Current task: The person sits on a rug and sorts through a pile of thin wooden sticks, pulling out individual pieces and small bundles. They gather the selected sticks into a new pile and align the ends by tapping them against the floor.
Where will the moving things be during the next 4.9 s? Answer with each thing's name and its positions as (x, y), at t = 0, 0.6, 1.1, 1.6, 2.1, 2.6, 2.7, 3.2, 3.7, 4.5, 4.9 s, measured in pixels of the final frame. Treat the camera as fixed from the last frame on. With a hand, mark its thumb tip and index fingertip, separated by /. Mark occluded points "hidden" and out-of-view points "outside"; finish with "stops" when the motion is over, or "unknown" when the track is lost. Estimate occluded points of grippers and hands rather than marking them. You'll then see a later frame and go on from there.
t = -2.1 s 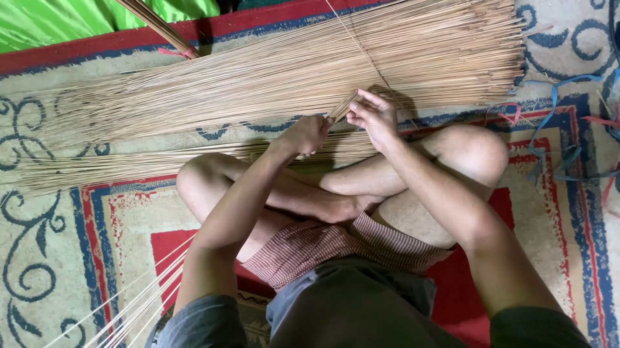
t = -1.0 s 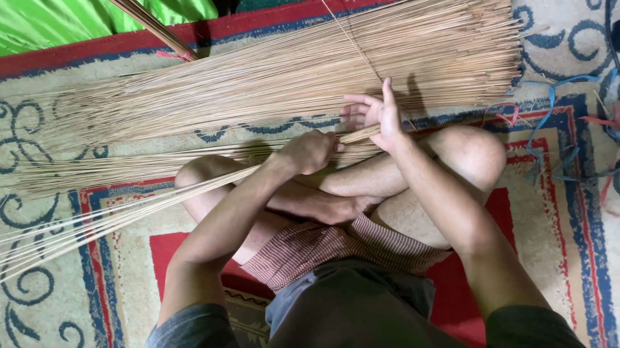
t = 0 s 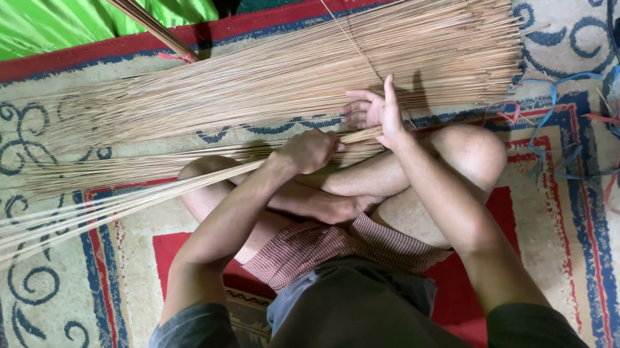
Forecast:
bundle of thin wooden sticks: (208, 179) (202, 171) (207, 156) (206, 167) (215, 169) (191, 189) (186, 197) (187, 196) (191, 190) (205, 170) (213, 176)
thin wooden stick: hidden hidden hidden hidden hidden hidden hidden (204, 137) (196, 125) (185, 133) (185, 160)
left hand: (339, 150)/(329, 152) (316, 148)/(313, 151) (320, 139)/(316, 145) (312, 138)/(310, 139) (342, 155)/(337, 157) (284, 139)/(272, 146) (272, 143)/(261, 150) (279, 144)/(266, 151) (287, 119)/(276, 126) (325, 100)/(308, 106) (320, 92)/(306, 103)
right hand: (395, 78)/(345, 95) (349, 141)/(342, 133) (347, 137)/(349, 136) (378, 72)/(359, 79) (385, 74)/(339, 94) (354, 134)/(355, 132) (361, 133)/(359, 133) (361, 136)/(359, 135) (353, 118)/(346, 112) (353, 116)/(348, 110) (353, 90)/(359, 82)

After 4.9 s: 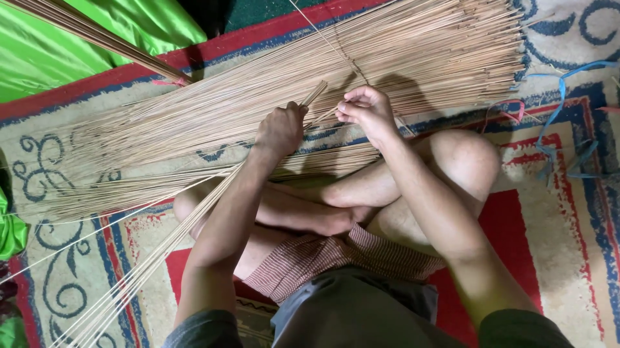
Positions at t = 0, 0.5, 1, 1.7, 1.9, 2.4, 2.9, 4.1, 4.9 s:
bundle of thin wooden sticks: (208, 203) (190, 241) (187, 263) (184, 277) (181, 296) (210, 193) (198, 186) (197, 213) (189, 216)
thin wooden stick: hidden hidden hidden hidden hidden hidden hidden (210, 153) (183, 161)
left hand: (307, 111)/(295, 121) (318, 129)/(310, 142) (322, 132)/(315, 145) (323, 129)/(319, 141) (323, 134)/(318, 145) (333, 162)/(320, 162) (315, 163)/(304, 164) (279, 157)/(271, 161) (276, 141)/(269, 145)
right hand: (340, 106)/(345, 97) (333, 108)/(342, 93) (328, 118)/(337, 100) (330, 118)/(340, 100) (330, 116)/(339, 99) (361, 88)/(323, 110) (316, 166)/(314, 130) (363, 145)/(361, 141) (343, 127)/(334, 121)

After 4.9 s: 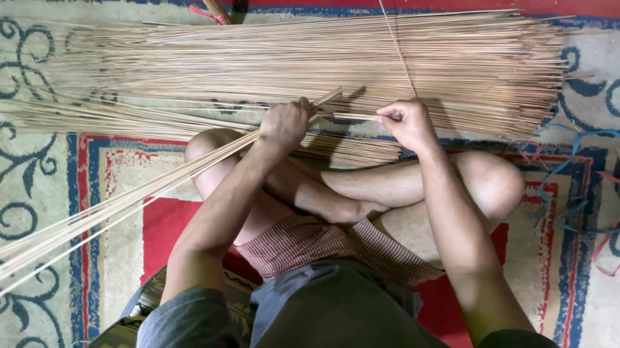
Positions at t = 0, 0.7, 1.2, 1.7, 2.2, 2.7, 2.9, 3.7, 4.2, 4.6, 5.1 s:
bundle of thin wooden sticks: (199, 165) (218, 151) (219, 179) (220, 179) (225, 179) (220, 184) (213, 192) (235, 162) (236, 166) (227, 136) (220, 141)
thin wooden stick: (208, 104) (226, 93) (212, 134) hidden hidden hidden hidden hidden hidden hidden hidden
left hand: (311, 115)/(301, 117) (358, 83)/(340, 85) (376, 94)/(358, 91) (377, 104)/(367, 112) (385, 106)/(364, 118) (382, 113)/(361, 122) (379, 122)/(362, 124) (359, 156)/(345, 160) (365, 154)/(351, 154) (353, 158)/(342, 153) (350, 142)/(338, 142)
right hand: (383, 121)/(376, 113) (403, 94)/(406, 90) (413, 87)/(427, 71) (394, 95)/(414, 73) (392, 96)/(411, 75) (389, 97)/(406, 79) (387, 97)/(405, 80) (430, 81)/(387, 84) (434, 84)/(385, 86) (355, 159)/(360, 143) (358, 146)/(358, 140)

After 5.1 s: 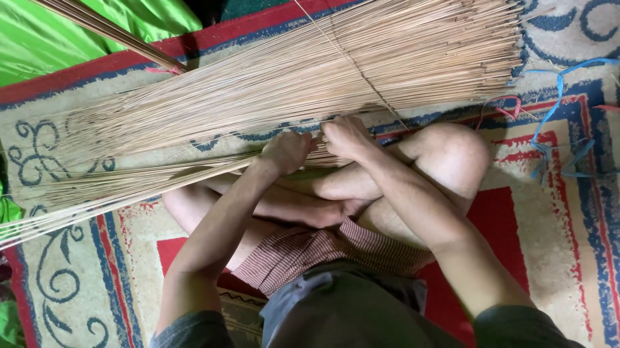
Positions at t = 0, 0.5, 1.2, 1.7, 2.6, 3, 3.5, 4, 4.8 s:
bundle of thin wooden sticks: (194, 177) (191, 182) (187, 192) (181, 203) (185, 201) (181, 202) (181, 193) (190, 199) (179, 261)
thin wooden stick: hidden hidden hidden hidden (202, 159) (193, 156) (171, 150) (165, 184) hidden
left hand: (312, 147)/(304, 149) (305, 146)/(302, 141) (285, 150)/(275, 153) (272, 149)/(259, 154) (274, 153)/(261, 159) (271, 147)/(260, 154) (278, 95)/(265, 103) (300, 109)/(286, 108) (310, 121)/(308, 132)
right hand: (330, 146)/(330, 140) (323, 141)/(320, 132) (347, 138)/(346, 125) (362, 122)/(370, 122) (362, 136)/(362, 135) (355, 134)/(356, 130) (329, 109)/(328, 100) (344, 83)/(344, 75) (331, 98)/(337, 82)

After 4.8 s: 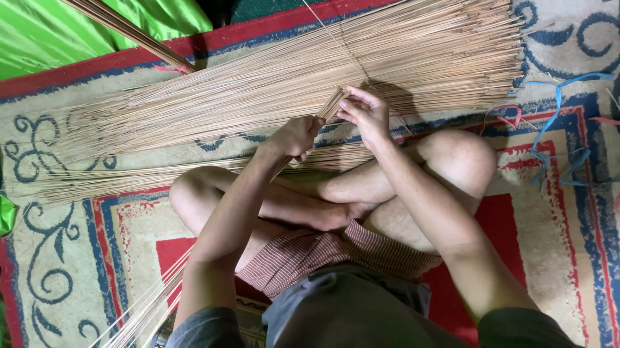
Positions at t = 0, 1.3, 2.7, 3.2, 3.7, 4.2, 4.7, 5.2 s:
bundle of thin wooden sticks: (186, 259) (202, 184) (197, 183) (198, 190) (198, 187) (199, 189) (199, 196) (203, 200)
left hand: (321, 123)/(317, 134) (327, 151)/(309, 162) (320, 155)/(307, 156) (316, 158)/(304, 160) (313, 163)/(304, 162) (315, 147)/(304, 152) (327, 153)/(319, 162) (334, 160)/(323, 168)
right hand: (341, 101)/(348, 86) (393, 73)/(349, 83) (338, 153)/(330, 138) (337, 151)/(338, 147) (338, 156)/(337, 149) (328, 147)/(325, 126) (389, 67)/(343, 82) (364, 81)/(321, 102)

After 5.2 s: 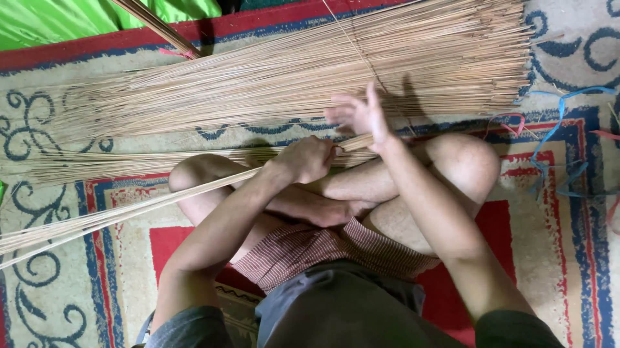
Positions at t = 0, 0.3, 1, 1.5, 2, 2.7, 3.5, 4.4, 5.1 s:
bundle of thin wooden sticks: (203, 189) (206, 190) (184, 204) (184, 204) (186, 207) (189, 174) (174, 200) (160, 233) (170, 246)
thin wooden stick: hidden hidden hidden (194, 147) (184, 139) (180, 149) (183, 195) hidden hidden
left hand: (339, 156)/(327, 163) (336, 156)/(325, 164) (277, 140)/(271, 152) (280, 142)/(270, 153) (276, 132)/(268, 145) (308, 97)/(294, 107) (292, 126)/(284, 141) (284, 153)/(279, 162) (302, 163)/(296, 174)
right hand: (374, 79)/(328, 97) (391, 76)/(340, 91) (354, 140)/(351, 142) (357, 142)/(357, 139) (345, 122)/(340, 113) (358, 112)/(358, 103) (327, 120)/(333, 105) (316, 130)/(328, 114) (329, 152)/(344, 138)

